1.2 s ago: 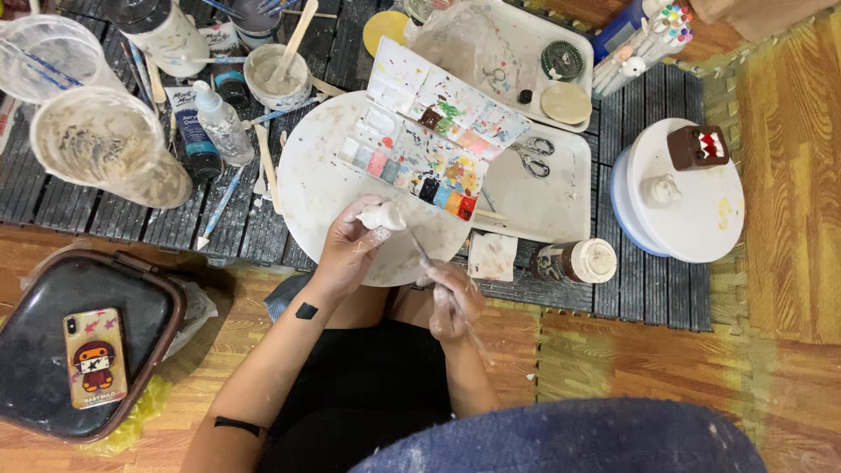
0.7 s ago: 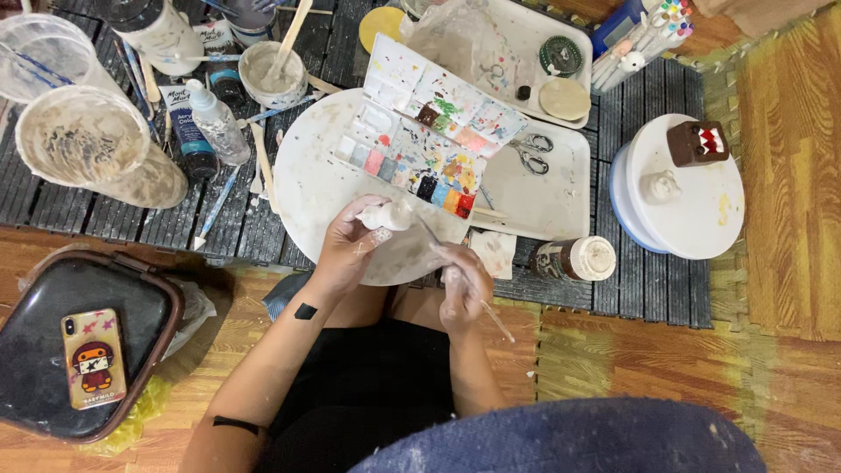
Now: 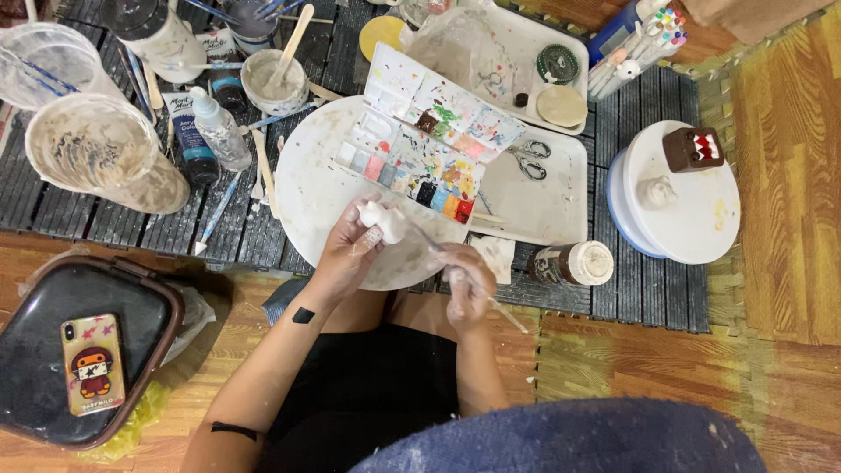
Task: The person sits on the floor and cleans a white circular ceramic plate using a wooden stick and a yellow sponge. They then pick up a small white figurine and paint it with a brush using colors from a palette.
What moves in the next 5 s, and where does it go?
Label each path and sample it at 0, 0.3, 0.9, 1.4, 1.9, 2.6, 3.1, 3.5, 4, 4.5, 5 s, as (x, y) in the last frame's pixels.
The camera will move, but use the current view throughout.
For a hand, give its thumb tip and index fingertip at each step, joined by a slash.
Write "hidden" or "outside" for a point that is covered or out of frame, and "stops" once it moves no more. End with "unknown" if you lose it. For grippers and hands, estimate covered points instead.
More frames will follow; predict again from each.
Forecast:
thin paintbrush: (460, 269) (470, 276) (475, 255) (479, 248) (482, 249) (478, 263) (502, 235) (478, 156) (470, 159) (451, 152) (441, 155)
left hand: (379, 228)/(378, 198) (373, 227)/(377, 200) (391, 243)/(385, 213) (393, 242)/(388, 212) (393, 245)/(389, 213) (388, 237)/(384, 208) (375, 224)/(385, 205) stops
right hand: (460, 271)/(444, 261) (468, 278)/(450, 271) (483, 250)/(467, 248) (484, 243)/(468, 243) (489, 242)/(474, 240) (481, 257)/(469, 255) (493, 215)/(490, 212) (461, 153)/(458, 148) (460, 158)/(460, 152) (445, 147)/(446, 141) (430, 148)/(429, 142)

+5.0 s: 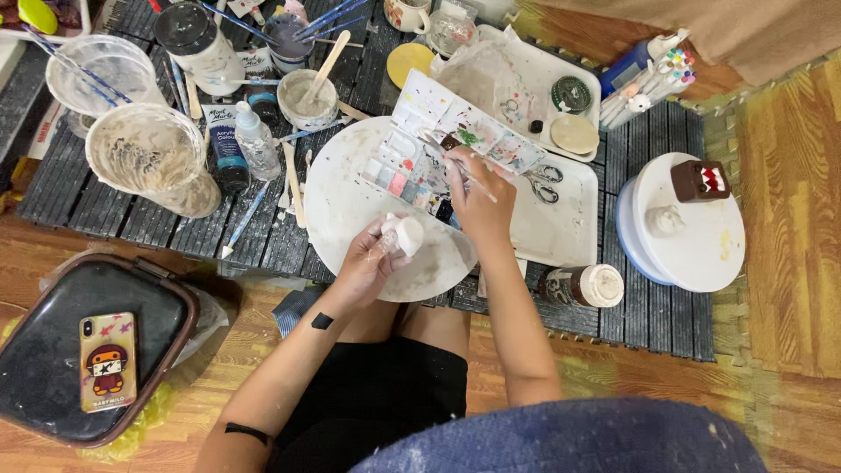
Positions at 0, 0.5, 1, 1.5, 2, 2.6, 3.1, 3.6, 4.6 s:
small white figurine: (403, 235) (365, 216) (362, 219) (362, 218) (394, 229) hidden hidden (386, 232) (386, 232)
thin paintbrush: (461, 169) (470, 267) (463, 271) (456, 264) (463, 268) (477, 260) (485, 268) (504, 263) (465, 202)
white jar with black lid: (201, 49) (201, 49) (201, 49) (201, 49) (201, 49) (201, 49) (201, 49) (219, 43) (286, 22)
left hand: (390, 235)/(401, 218) (373, 231)/(367, 200) (380, 223)/(369, 199) (378, 228)/(365, 200) (398, 240)/(393, 203) (410, 239)/(404, 202) (429, 240)/(421, 194) (187, 3)/outside (345, 96)/outside
right hand: (451, 163)/(451, 157) (459, 257)/(456, 241) (457, 269)/(455, 250) (451, 273)/(449, 258) (458, 275)/(457, 257) (472, 268)/(472, 250) (478, 267)/(476, 248) (501, 270)/(496, 249) (414, 240)/(456, 215)

